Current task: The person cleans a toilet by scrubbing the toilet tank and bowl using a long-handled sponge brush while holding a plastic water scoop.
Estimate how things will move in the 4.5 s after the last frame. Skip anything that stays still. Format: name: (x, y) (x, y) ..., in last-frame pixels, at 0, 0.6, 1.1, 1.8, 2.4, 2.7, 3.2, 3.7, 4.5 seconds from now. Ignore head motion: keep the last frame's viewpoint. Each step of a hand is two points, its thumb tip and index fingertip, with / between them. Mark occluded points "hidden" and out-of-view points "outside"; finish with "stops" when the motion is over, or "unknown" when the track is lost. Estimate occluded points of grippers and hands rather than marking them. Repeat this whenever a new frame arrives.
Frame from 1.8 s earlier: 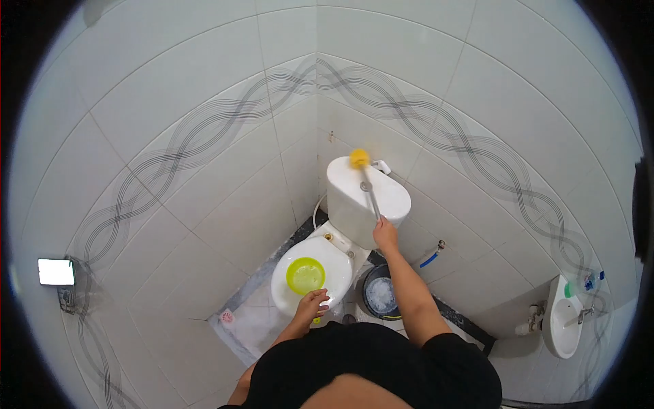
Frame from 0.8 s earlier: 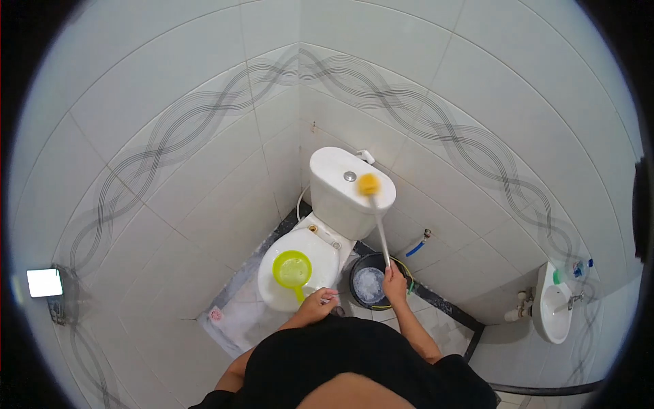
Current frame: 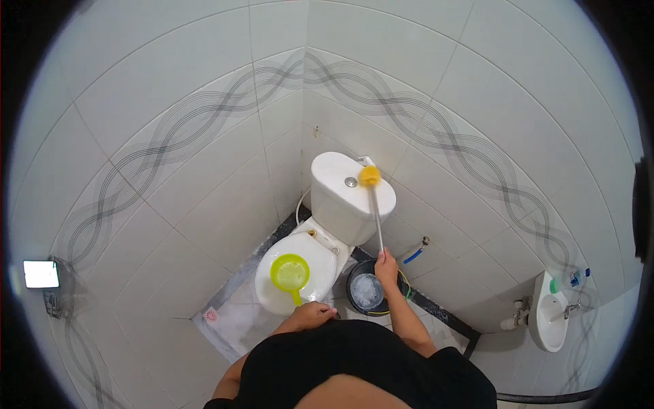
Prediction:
long-handled yellow toilet brush: (376, 213) (401, 234) (368, 233) (366, 195) (356, 182) (353, 190) (393, 226) (366, 233) (386, 238)
right hand: (380, 253)/(382, 245) (403, 278)/(407, 268) (395, 276)/(396, 267) (374, 230)/(376, 222) (363, 213)/(365, 210) (363, 226)/(366, 221) (396, 269)/(397, 262) (389, 279)/(390, 275) (394, 285)/(395, 279)

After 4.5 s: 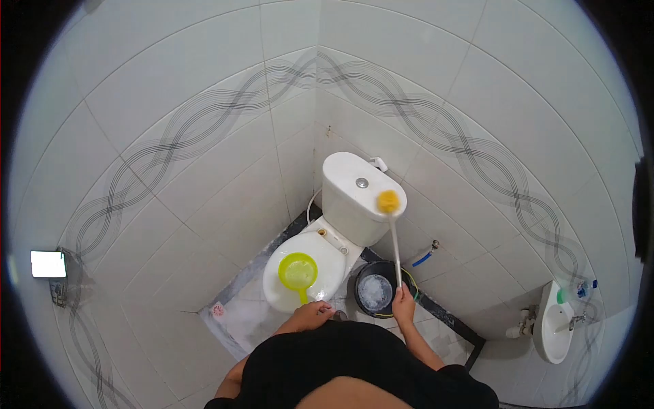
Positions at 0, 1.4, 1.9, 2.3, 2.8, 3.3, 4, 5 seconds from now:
long-handled yellow toilet brush: (394, 240) (368, 183) (381, 230) (394, 231) (405, 233) (403, 220) (346, 184) (396, 191)
left hand: (332, 312)/(329, 310) (339, 313)/(335, 310) (373, 292)/(373, 280) outside/(434, 403) outside (350, 307)/(348, 281) (340, 321)/(336, 311) (317, 268)/(312, 236)
right hand: (400, 288)/(402, 282) (374, 215)/(375, 213) (398, 276)/(400, 270) (401, 277)/(407, 271) (408, 277)/(413, 274) (400, 258)/(402, 253) (368, 216)/(372, 216) (404, 261)/(405, 258)

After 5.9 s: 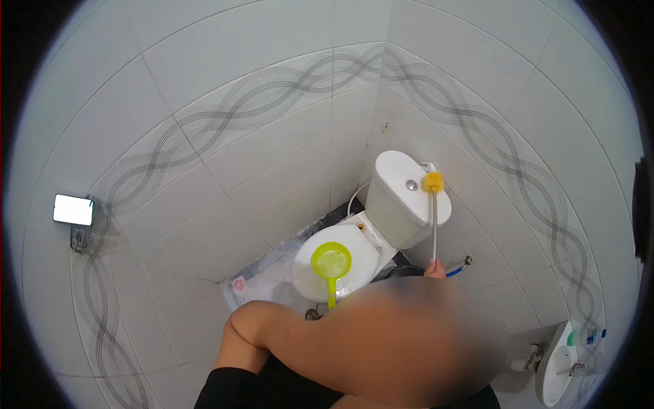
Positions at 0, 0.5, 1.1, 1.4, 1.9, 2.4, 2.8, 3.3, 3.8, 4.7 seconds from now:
long-handled yellow toilet brush: (434, 220) (417, 186) (445, 238) (448, 240) (417, 198) (403, 182) (437, 231) (414, 225) (403, 196) (428, 241)
left hand: (434, 383)/(429, 367) (366, 302)/(354, 290) (370, 313)/(366, 300) (378, 322)/(378, 310) (372, 321)/(372, 310) (370, 321)/(373, 310) (380, 321)/(376, 312) (381, 326)/(380, 316) (374, 317)/(375, 307) (255, 343)/(229, 313)
right hand: (433, 260)/(435, 258) (417, 218)/(418, 220) (434, 277)/(434, 275) (436, 280)/(436, 278) (422, 235)/(422, 239) (417, 216)/(419, 219) (426, 274)/(427, 271) (422, 273)/(423, 271) (417, 234)/(417, 237) (436, 286)/(438, 284)

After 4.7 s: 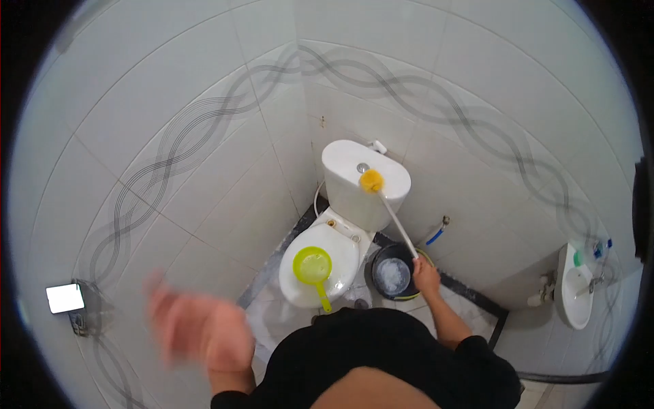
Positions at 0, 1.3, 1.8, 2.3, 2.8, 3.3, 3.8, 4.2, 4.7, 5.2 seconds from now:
long-handled yellow toilet brush: (393, 217) (386, 196) (425, 220) (323, 257) (334, 274) (332, 271) (356, 217) (351, 227) (351, 215) (371, 239)
left hand: (223, 367)/(190, 347) outside (360, 271)/(353, 256) (319, 249)/(334, 254) (325, 281)/(331, 286) (328, 290)/(333, 291) (308, 298)/(311, 299) (304, 310)/(307, 310) (307, 308)/(313, 308) (311, 300)/(314, 302)
right hand: (417, 257)/(419, 254) (399, 233)/(400, 234) (432, 266)/(433, 265) (373, 291)/(369, 282) (369, 288)/(370, 291) (360, 279)/(362, 273) (384, 250)/(385, 250) (367, 245)/(368, 250) (377, 246)/(379, 248) (394, 254)/(396, 255)

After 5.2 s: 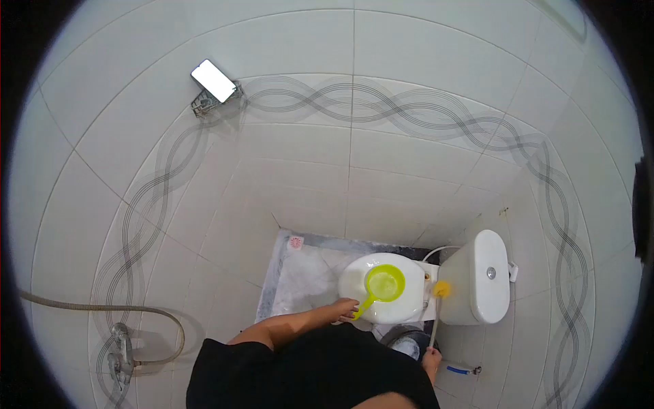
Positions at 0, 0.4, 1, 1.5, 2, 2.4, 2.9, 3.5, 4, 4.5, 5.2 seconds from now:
long-handled yellow toilet brush: (436, 319) (437, 310) (484, 289) (478, 250) (418, 236) (424, 258) (488, 330) (491, 286) (498, 277) (473, 316) (482, 338)
left hand: (360, 300)/(358, 302) (360, 302)/(358, 305) (365, 302)/(363, 305) (390, 281)/(392, 285) (415, 225)/(420, 243) (424, 253)/(424, 272) (401, 303)/(402, 307) (396, 304)/(395, 307) (390, 300)/(390, 303) (393, 303)/(393, 307) (394, 306)/(393, 309)
right hand: (432, 345)/(431, 347) (431, 336)/(430, 338) (469, 330)/(477, 325) (461, 298)/(468, 290) (420, 311)/(416, 310) (417, 320)/(417, 313) (454, 352)/(463, 351) (470, 317)/(480, 312) (477, 303)/(486, 299) (441, 357)/(451, 353) (445, 362)/(457, 358)

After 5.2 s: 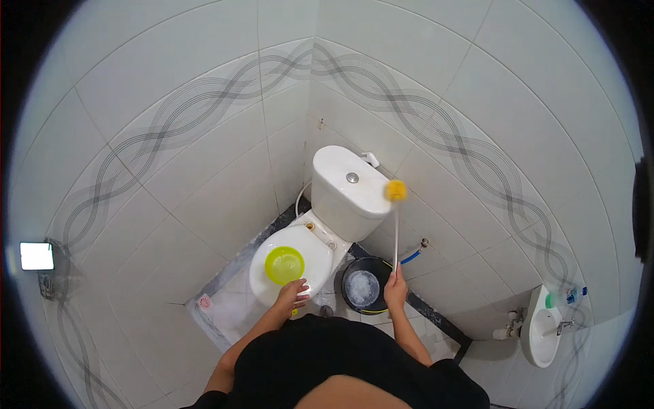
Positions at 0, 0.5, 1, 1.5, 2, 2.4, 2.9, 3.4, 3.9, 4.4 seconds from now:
long-handled yellow toilet brush: (396, 230) (371, 224) (347, 197) (350, 179) (371, 211) (393, 231) (383, 231) (370, 219) (344, 181) (354, 184)
right hand: (390, 273)/(395, 261) (385, 272)/(389, 263) (363, 236)/(367, 226) (352, 208)/(357, 199) (379, 257)/(383, 247) (386, 272)/(393, 262) (393, 279)/(396, 270) (387, 263)/(391, 254) (365, 213)/(367, 207) (358, 219)/(361, 212)

